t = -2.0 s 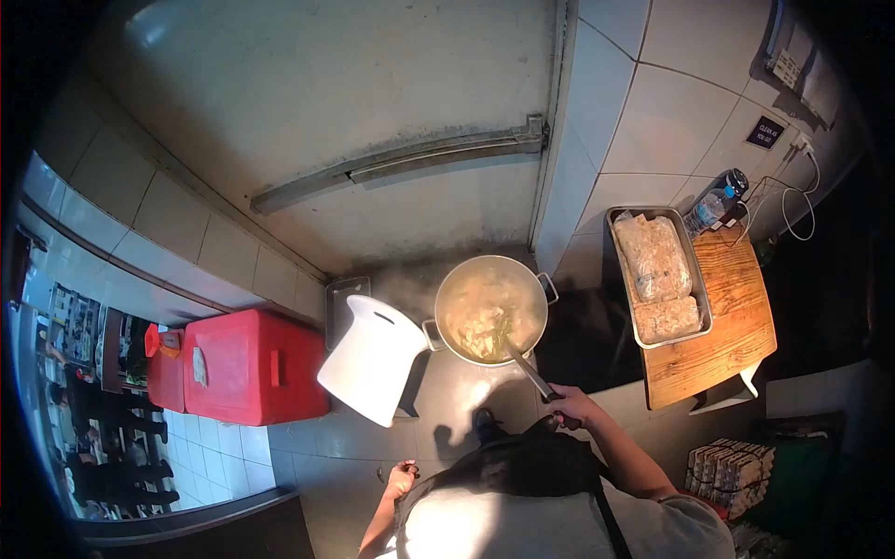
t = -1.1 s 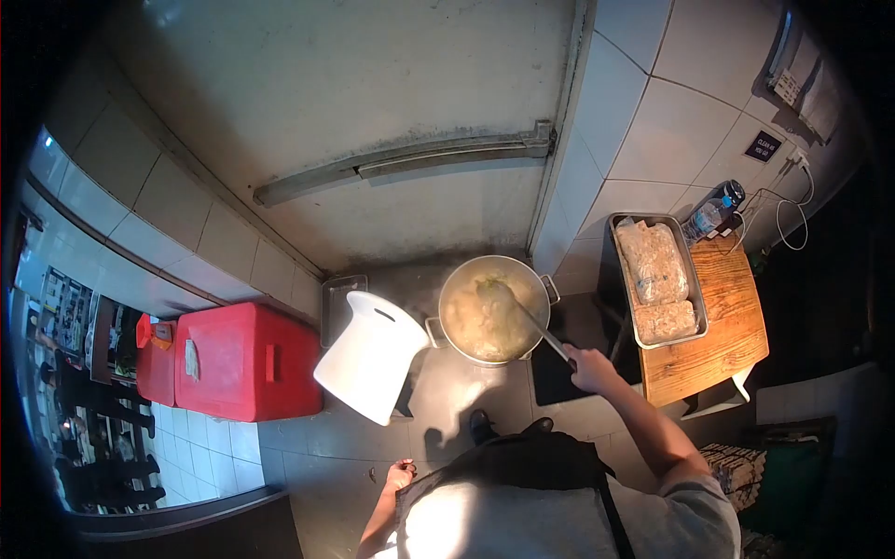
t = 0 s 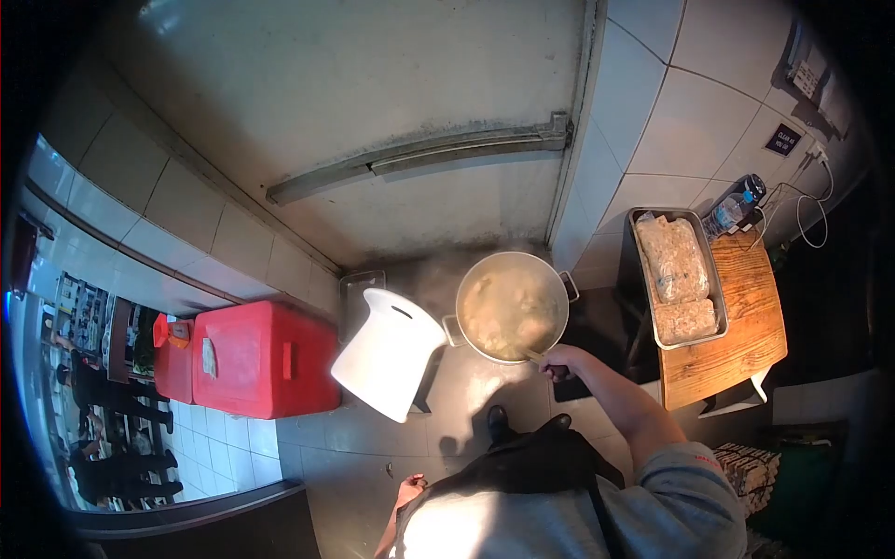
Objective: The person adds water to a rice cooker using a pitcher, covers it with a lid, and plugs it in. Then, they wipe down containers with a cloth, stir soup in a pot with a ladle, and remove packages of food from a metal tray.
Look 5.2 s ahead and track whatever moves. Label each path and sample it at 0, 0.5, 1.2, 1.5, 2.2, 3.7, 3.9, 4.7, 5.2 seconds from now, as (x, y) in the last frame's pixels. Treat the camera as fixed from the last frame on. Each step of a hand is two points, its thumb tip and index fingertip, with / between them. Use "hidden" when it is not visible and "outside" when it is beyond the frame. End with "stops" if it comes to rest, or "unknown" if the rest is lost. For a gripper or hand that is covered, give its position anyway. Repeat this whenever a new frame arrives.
metal ladle with dark handle: (537, 358) (541, 367) (549, 366) (550, 344) (535, 352) hidden (554, 331) stops
plastic-wrapped food package: (671, 257) (671, 257) (671, 257) (671, 257) (671, 257) (673, 261) (674, 262) (670, 298) (710, 291)
plastic-wrapped food package: hidden hidden hidden hidden hidden (703, 246) (703, 246) (693, 252) (760, 294)
left hand: (424, 481)/(424, 477) (421, 467)/(422, 462) (425, 456)/(425, 450) (429, 457)/(430, 451) (417, 463)/(418, 459) (683, 247)/(676, 251) (683, 254)/(677, 256) (686, 293)/(678, 289) (728, 289)/(722, 287)
right hand: (540, 369)/(544, 366) (562, 393)/(560, 386) (568, 404)/(561, 383) (581, 384)/(577, 372) (541, 370)/(545, 378) (684, 266)/(682, 258) (682, 279)/(685, 259) (694, 264)/(697, 252) (768, 300)/(758, 290)

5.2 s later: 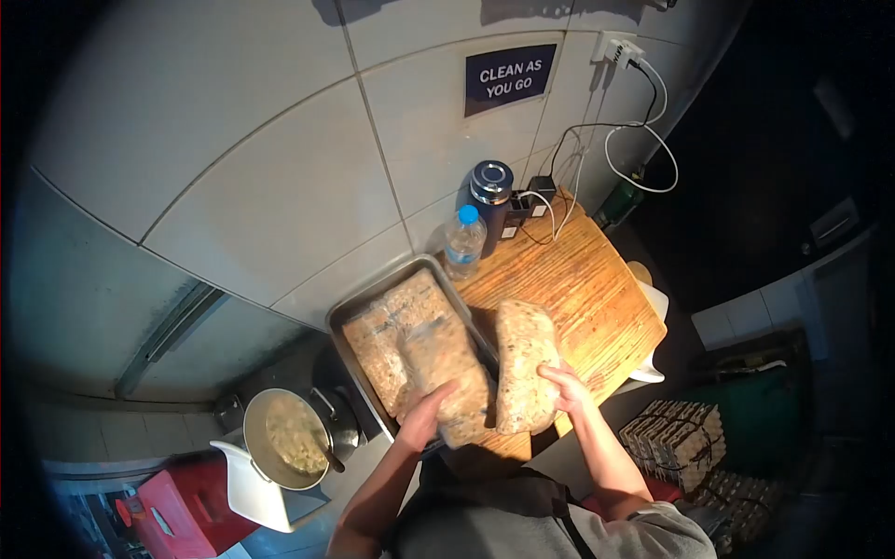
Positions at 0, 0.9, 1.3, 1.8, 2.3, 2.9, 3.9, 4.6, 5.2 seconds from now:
plastic-wrapped food package: (449, 377) (531, 370) (530, 361) (530, 361) (530, 361) (530, 361) (530, 361) (530, 361) hidden
plastic-wrapped food package: (526, 366) (554, 365) stops
plastic-wrapped food package: hidden (460, 399) (458, 402) (434, 382) (429, 341) (450, 354) (397, 410) (398, 411) (376, 501)
plastic-wrapped food package: (375, 361) (375, 361) (375, 361) (375, 361) (384, 359) (386, 362) (409, 399) (409, 398) (378, 500)
food package in loose clear plastic: (418, 306) (418, 306) (418, 306) (418, 306) (418, 306) (418, 306) (416, 325) (436, 342) (449, 393)
left hand: (454, 388)/(455, 377) (461, 408)/(447, 377) (458, 417)/(447, 390) (422, 379)/(409, 369) (390, 340)/(374, 342) (393, 352)/(375, 342) (351, 411)/(374, 397) (347, 409)/(375, 395) (331, 536)/(345, 502)
right hand: (542, 372)/(532, 347) (556, 367)/(578, 345) (484, 415)/(487, 408) (430, 390)/(441, 370) (425, 348)/(431, 331) (448, 359)/(449, 338) (416, 337)/(445, 311) (453, 349)/(443, 333) (472, 386)/(461, 375)

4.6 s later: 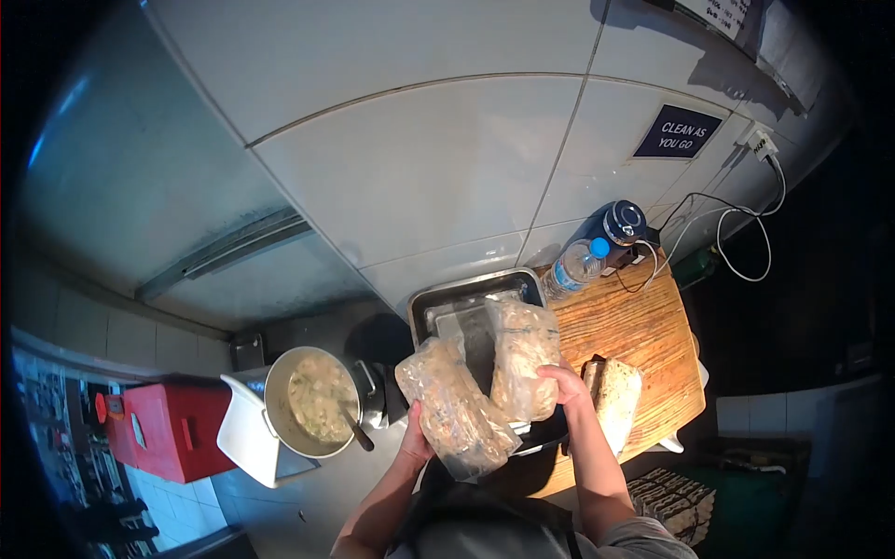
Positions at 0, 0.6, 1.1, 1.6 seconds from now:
plastic-wrapped food package: (450, 412) (392, 517) outside outside
plastic-wrapped food package: (478, 407) (420, 493) outside outside
food package in loose clear plastic: (524, 359) (526, 415) (374, 515) (244, 501)
left hand: (411, 400)/(440, 393) (348, 525)/(375, 494) outside outside
right hand: (540, 371)/(530, 351) (555, 414)/(541, 399) (373, 524)/(371, 502) (232, 506)/(239, 492)

